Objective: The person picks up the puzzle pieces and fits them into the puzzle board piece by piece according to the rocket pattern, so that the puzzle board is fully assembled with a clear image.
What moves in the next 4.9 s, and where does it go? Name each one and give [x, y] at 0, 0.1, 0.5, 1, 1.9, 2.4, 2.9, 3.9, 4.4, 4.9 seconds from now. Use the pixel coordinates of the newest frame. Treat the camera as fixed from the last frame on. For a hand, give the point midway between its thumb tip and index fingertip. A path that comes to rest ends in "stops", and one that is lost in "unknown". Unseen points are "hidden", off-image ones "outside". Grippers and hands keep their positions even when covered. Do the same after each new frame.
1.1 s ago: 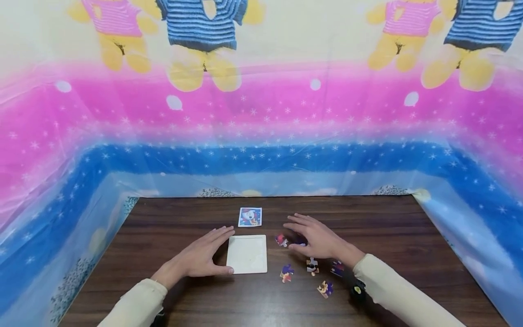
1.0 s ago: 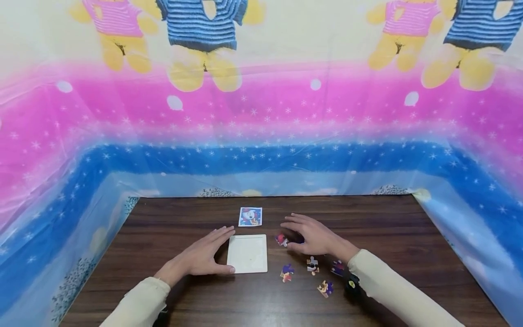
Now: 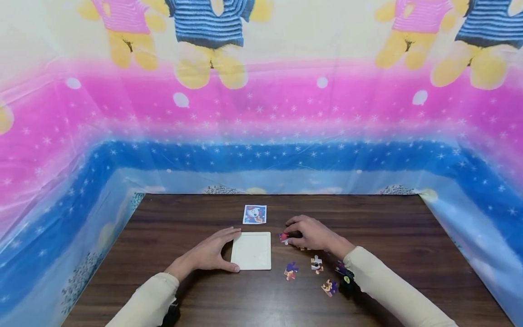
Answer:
red corner puzzle piece: [284, 237] [285, 237] [281, 234] [262, 233] [246, 239] [245, 240] [241, 240] stops
right hand: [280, 234] [280, 234] [275, 229] [258, 228] [243, 235] [244, 237] [239, 236] [274, 224] [297, 232] [298, 238]

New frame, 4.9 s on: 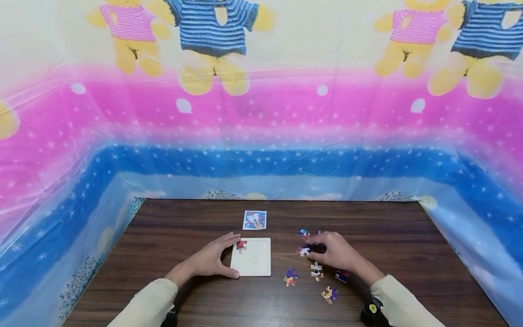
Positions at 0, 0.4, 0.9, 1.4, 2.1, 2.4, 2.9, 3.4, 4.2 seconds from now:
white and purple puzzle piece with red tab: [303, 252] [303, 250] [303, 250] [300, 247] [277, 244] [265, 242] [253, 243] stops
right hand: [298, 244] [298, 245] [299, 247] [296, 244] [274, 240] [263, 239] [251, 238] [249, 241] [248, 241]

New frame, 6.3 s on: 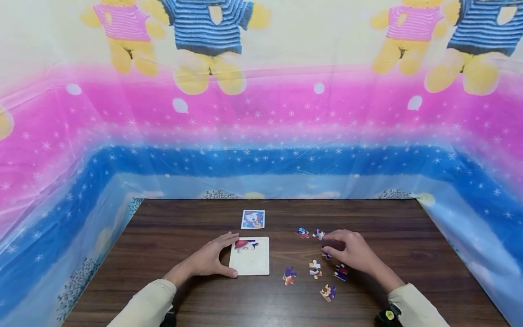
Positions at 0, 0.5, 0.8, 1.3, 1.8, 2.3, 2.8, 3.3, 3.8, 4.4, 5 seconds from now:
dark purple corner puzzle piece: [327, 253] [327, 253] [326, 251] [327, 251] [326, 250] [319, 245] [291, 240] [269, 240] [262, 242] stops
right hand: [314, 239] [319, 245] [319, 247] [319, 246] [319, 247] [312, 239] [286, 237] [264, 237] [257, 237] stops

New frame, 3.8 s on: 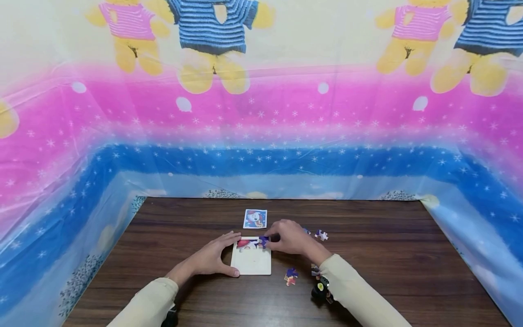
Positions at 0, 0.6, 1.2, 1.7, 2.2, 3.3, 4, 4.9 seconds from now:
right hand: [259, 237] [258, 238] [258, 240] [257, 239] [280, 226] [317, 228] [316, 231] [313, 227]

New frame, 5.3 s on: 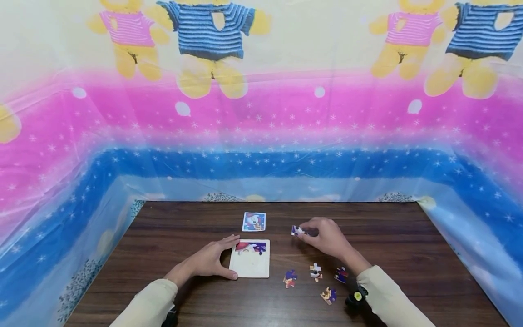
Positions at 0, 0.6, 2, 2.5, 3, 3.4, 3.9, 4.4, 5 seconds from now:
white puzzle piece with purple edge: [297, 232] [264, 241] [240, 255] stops
right hand: [292, 228] [260, 239] [237, 251] [237, 252] [238, 247] [258, 240] [290, 245] [306, 258] [309, 266]

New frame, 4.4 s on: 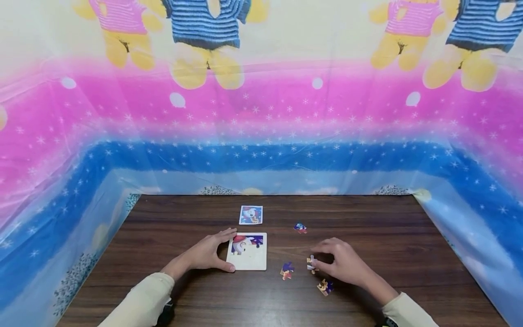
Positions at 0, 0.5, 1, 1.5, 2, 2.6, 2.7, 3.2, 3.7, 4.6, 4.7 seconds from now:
white and orange puzzle piece: [311, 263] [312, 263] [312, 264] [308, 258] [287, 249] [260, 249] [257, 247] [247, 248] stops
right hand: [303, 251] [306, 259] [306, 260] [302, 255] [283, 247] [258, 244] [255, 244] [246, 245] [244, 244] [249, 240] [254, 239]

